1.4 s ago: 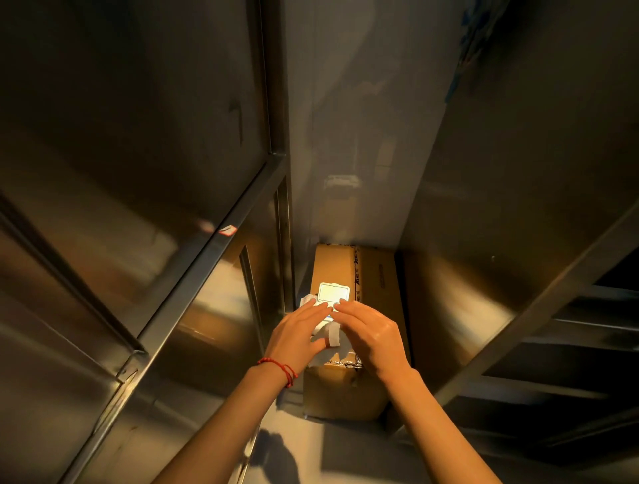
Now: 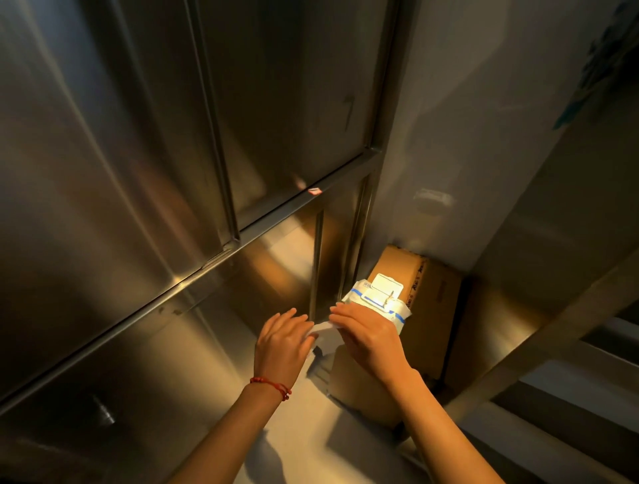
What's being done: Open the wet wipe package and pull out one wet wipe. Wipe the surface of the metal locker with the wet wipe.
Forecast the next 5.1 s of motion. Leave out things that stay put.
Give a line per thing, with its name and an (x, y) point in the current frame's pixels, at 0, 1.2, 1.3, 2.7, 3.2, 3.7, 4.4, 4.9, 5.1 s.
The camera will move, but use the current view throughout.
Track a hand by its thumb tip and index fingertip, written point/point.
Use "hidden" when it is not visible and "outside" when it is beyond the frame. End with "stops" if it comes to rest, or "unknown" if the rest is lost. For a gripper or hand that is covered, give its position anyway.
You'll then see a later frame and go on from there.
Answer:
white wet wipe: (323, 329) (232, 453) (235, 463) outside hidden hidden hidden hidden hidden
left hand: (309, 349)/(309, 330) (242, 454)/(230, 428) (237, 466)/(226, 445) unknown
right hand: (336, 339)/(333, 316) (240, 448)/(236, 413) (244, 459)/(235, 433) outside unknown

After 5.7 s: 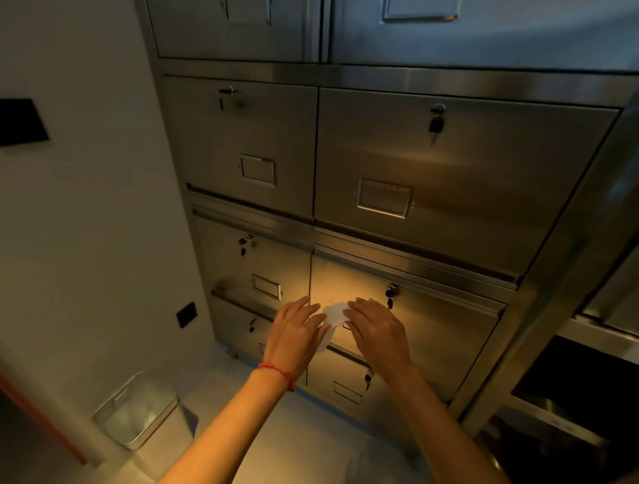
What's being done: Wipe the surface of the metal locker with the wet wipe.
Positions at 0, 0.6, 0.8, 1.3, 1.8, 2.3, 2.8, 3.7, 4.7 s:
white wet wipe: (333, 318) (332, 286) (330, 278) (320, 252) (302, 223) (287, 198) (297, 172) (319, 84) (318, 15)
left hand: (323, 339)/(322, 323) (325, 285)/(324, 260) (325, 285)/(324, 262) (319, 270)/(320, 251) (296, 234)/(298, 217) (284, 213)/(285, 193) (293, 185)/(292, 168) (307, 99)/(306, 90) (301, 32)/(306, 21)
right hand: (349, 331)/(348, 313) (336, 290)/(335, 269) (335, 289)/(331, 264) (325, 261)/(325, 242) (306, 229)/(303, 212) (286, 200)/(287, 193) (295, 177)/(298, 163) (327, 93)/(331, 79) (321, 23)/(332, 3)

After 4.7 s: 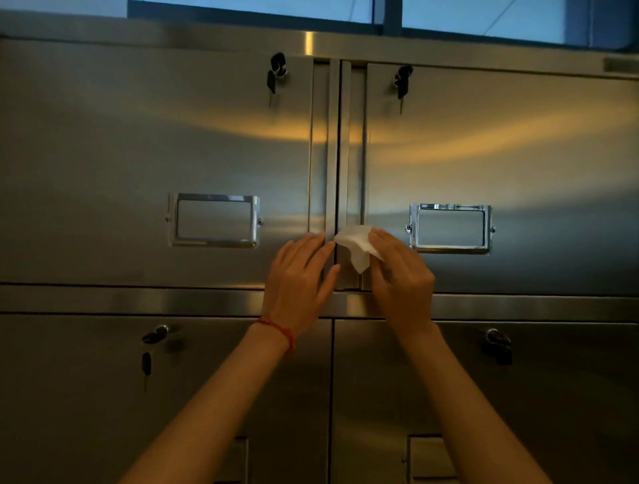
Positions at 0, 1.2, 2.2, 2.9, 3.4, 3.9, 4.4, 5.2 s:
white wet wipe: (357, 245) (350, 183) (348, 183) (348, 185) (349, 177) (349, 172) (349, 163) (348, 161)
left hand: (336, 263)/(326, 246) (325, 217)/(317, 193) (321, 213)/(306, 182) (318, 210)/(306, 183) (314, 209)/(303, 180) (314, 208)/(302, 179) (314, 189)/(303, 163) (312, 188)/(304, 160)
right hand: (368, 255)/(375, 234) (351, 211)/(353, 193) (349, 221)/(348, 197) (349, 225)/(347, 200) (348, 219)/(346, 193) (349, 215)/(347, 188) (347, 207)/(347, 179) (349, 204)/(348, 176)

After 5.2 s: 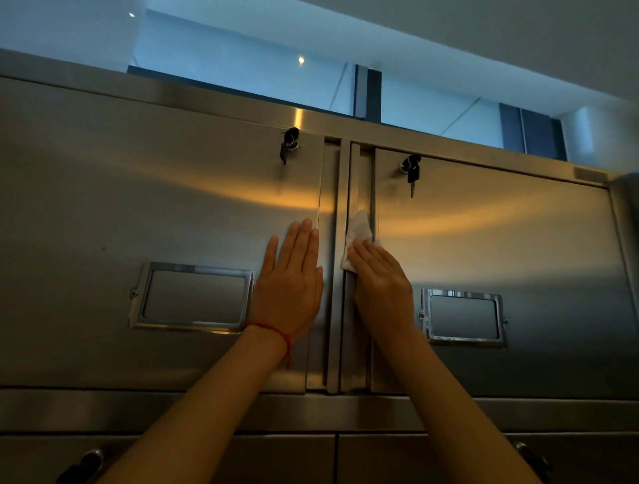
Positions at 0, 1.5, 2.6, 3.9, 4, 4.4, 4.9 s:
white wet wipe: (356, 237) (357, 241) (358, 221) (357, 217) stops
right hand: (355, 283)/(356, 253) (355, 289)/(356, 258) (355, 265)/(356, 239) (364, 263)/(358, 234) (364, 264)/(358, 233) (363, 250)/(356, 227) (367, 255)/(358, 225)

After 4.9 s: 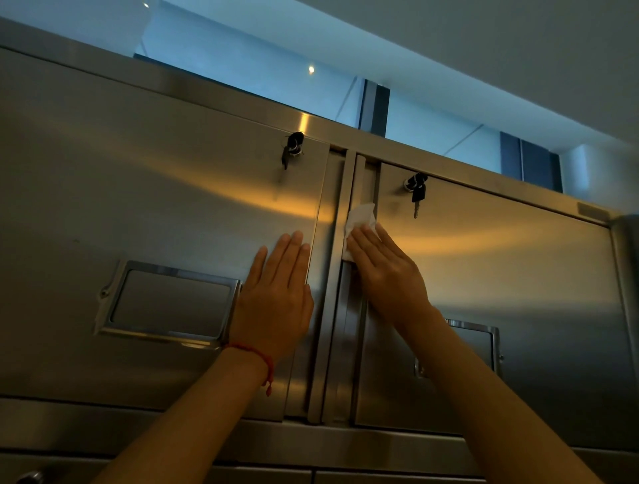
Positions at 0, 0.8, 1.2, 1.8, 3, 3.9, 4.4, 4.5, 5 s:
white wet wipe: (358, 228) (358, 232) (358, 227) (359, 226) (361, 213) (362, 202) (365, 181) stops
right hand: (363, 273)/(357, 241) (362, 278)/(356, 246) (362, 273)/(357, 242) (361, 273)/(358, 240) (362, 260)/(359, 227) (362, 250)/(359, 218) (365, 220)/(361, 191) (366, 233)/(363, 201) (365, 228)/(361, 199)

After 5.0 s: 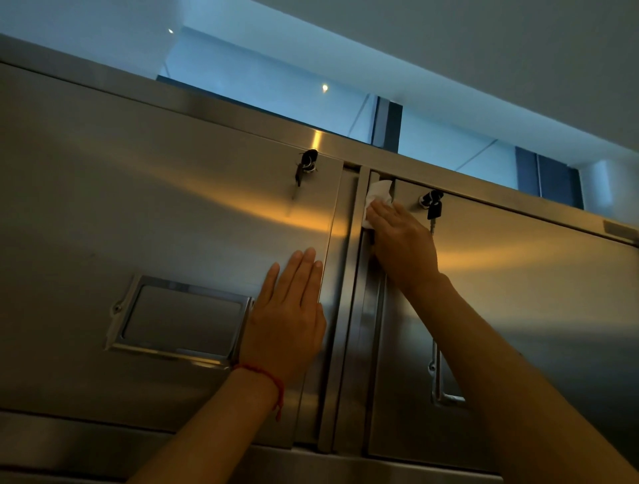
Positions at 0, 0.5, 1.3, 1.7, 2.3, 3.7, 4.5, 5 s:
white wet wipe: (378, 199) (379, 193) (376, 214) (372, 239) (367, 269) (365, 297) (364, 304) (363, 312)
right hand: (379, 245)/(374, 215) (377, 228)/(372, 200) (374, 258)/(372, 228) (371, 286)/(370, 255) (367, 318)/(365, 285) (359, 347)/(361, 315) (357, 354)/(360, 322) (358, 354)/(359, 327)

